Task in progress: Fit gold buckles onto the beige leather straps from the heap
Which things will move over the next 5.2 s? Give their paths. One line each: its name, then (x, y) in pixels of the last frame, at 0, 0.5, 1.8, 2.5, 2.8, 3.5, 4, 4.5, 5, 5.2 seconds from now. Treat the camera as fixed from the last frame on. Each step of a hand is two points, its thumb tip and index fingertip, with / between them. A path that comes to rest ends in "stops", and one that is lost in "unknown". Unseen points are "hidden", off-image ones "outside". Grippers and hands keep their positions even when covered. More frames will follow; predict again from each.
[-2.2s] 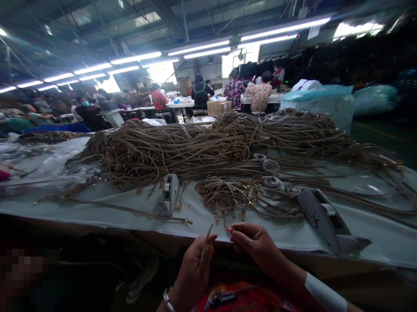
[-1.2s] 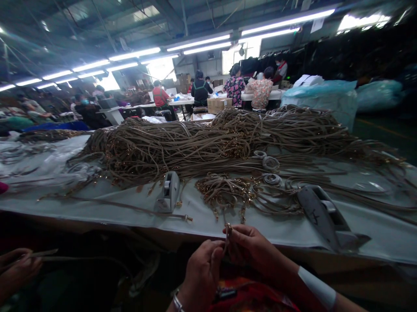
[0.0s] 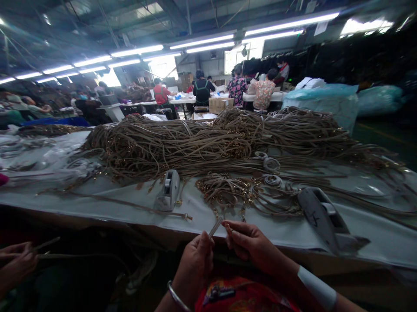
long beige leather strap: (213, 231) (202, 229) (206, 229) (221, 235) (224, 226) (205, 235) (203, 235) (201, 236) (203, 240) (202, 242)
gold buckle with short strap: (226, 225) (221, 237) (222, 249) (231, 224) (223, 238) (223, 244) stops
left hand: (207, 233)/(213, 247) (223, 238)/(226, 240) (221, 237)/(219, 249) (219, 240)/(219, 241) (227, 250)/(227, 231) (204, 223)/(215, 233) (205, 230)/(211, 235) (221, 240)/(221, 244) stops
right hand: (229, 234)/(220, 228) (225, 245)/(216, 226) (224, 256)/(222, 255) (230, 228)/(230, 237) (224, 240)/(226, 250) (227, 248)/(220, 247) (227, 247)/(221, 246) (226, 248)/(229, 254) (228, 250)/(229, 259) (229, 248)/(229, 254)

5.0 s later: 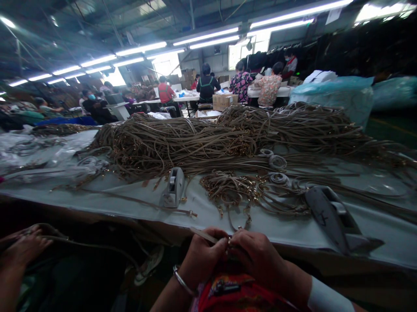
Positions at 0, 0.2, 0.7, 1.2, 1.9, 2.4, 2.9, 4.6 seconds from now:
long beige leather strap: (208, 237) (207, 239) (202, 241) (203, 236) (205, 226) (205, 226) (205, 225) (189, 228)
gold buckle with short strap: (229, 241) (229, 240) (228, 236) (226, 238) (225, 240) (225, 240) (224, 240) (178, 246)
left hand: (229, 240)/(228, 241) (227, 240)/(229, 241) (226, 241)/(224, 241) (225, 239)/(224, 236) (210, 229)/(208, 220) (206, 226)/(203, 218) (209, 228)/(207, 220) (159, 238)/(167, 237)
right hand: (233, 248)/(235, 256) (234, 245)/(235, 251) (231, 238)/(233, 240) (233, 243)/(226, 240) (235, 244)/(225, 247) (235, 244)/(225, 245) (233, 244)/(224, 247) (193, 246)/(193, 247)

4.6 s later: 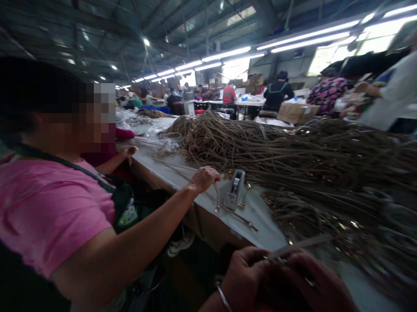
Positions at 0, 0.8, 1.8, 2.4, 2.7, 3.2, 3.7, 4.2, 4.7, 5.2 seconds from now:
long beige leather strap: (293, 249) (295, 249) (298, 277) (297, 284) (303, 286) (305, 286) (312, 295) (321, 294) (330, 303) (314, 295)
gold buckle with short strap: (274, 259) (301, 273) (309, 277) (302, 281) (307, 285) (308, 283) (315, 292) (321, 289) (332, 300) (329, 304)
left hand: (265, 241)/(264, 243) (302, 255)/(299, 269) (297, 272)/(289, 283) (296, 279)/(298, 292) (307, 282)/(301, 297) (309, 283)/(308, 298) (315, 286)/(315, 304) (326, 294)/(321, 307) (337, 305)/outside outside
right hand: (289, 271)/(285, 270) (309, 278)/(304, 278) (313, 284)/(308, 283) (311, 288)/(303, 286) (313, 291)/(306, 291) (316, 295)/(313, 296) (320, 299)/(316, 302) (332, 302)/(330, 303) outside outside

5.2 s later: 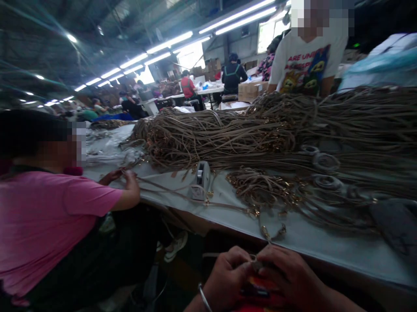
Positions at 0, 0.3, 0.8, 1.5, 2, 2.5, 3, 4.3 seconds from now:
long beige leather strap: (244, 257) (242, 259) (260, 270) (261, 265) (262, 267) (264, 271) (271, 280) (278, 263)
gold buckle with short strap: (254, 259) (255, 263) (261, 268) (264, 263) (264, 265) (267, 271) hidden (270, 273)
left hand: (256, 265)/(253, 274) (261, 270)/(259, 280) (263, 269)/(263, 282) (260, 267)/(264, 267) (257, 271)/(265, 268) (260, 275)/(268, 272) (270, 279)/(273, 282) (271, 273)/(272, 298)
right hand: (260, 268)/(259, 272) (262, 272)/(261, 277) (268, 273)/(267, 278) (273, 262)/(276, 274) (267, 270)/(272, 285) (270, 272)/(268, 278) (282, 286)/(277, 286) (297, 241)/(304, 256)

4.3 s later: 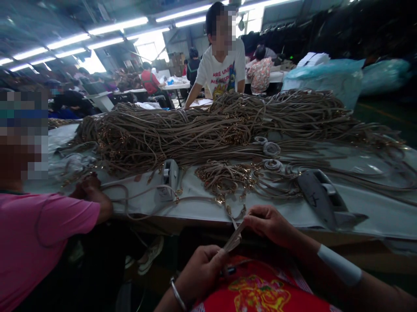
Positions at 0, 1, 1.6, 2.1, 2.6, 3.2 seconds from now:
gold buckle with short strap: (226, 250) (228, 262) hidden hidden (238, 240) (237, 248)
left hand: (227, 250)/(229, 271) (234, 273)/(235, 286) unknown

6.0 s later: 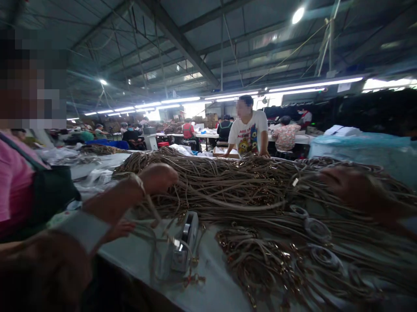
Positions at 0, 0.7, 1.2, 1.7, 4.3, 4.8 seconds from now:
beige leather strap with gold clasp: hidden hidden (250, 248) (276, 311) outside hidden
left hand: (178, 179)/(172, 185) (222, 222)/(220, 220) (259, 254)/(254, 261) outside outside unknown
right hand: (308, 164)/(312, 163) (252, 271)/(250, 276) (251, 244)/(245, 256) (281, 252)/(281, 253) outside (249, 239)/(250, 241)

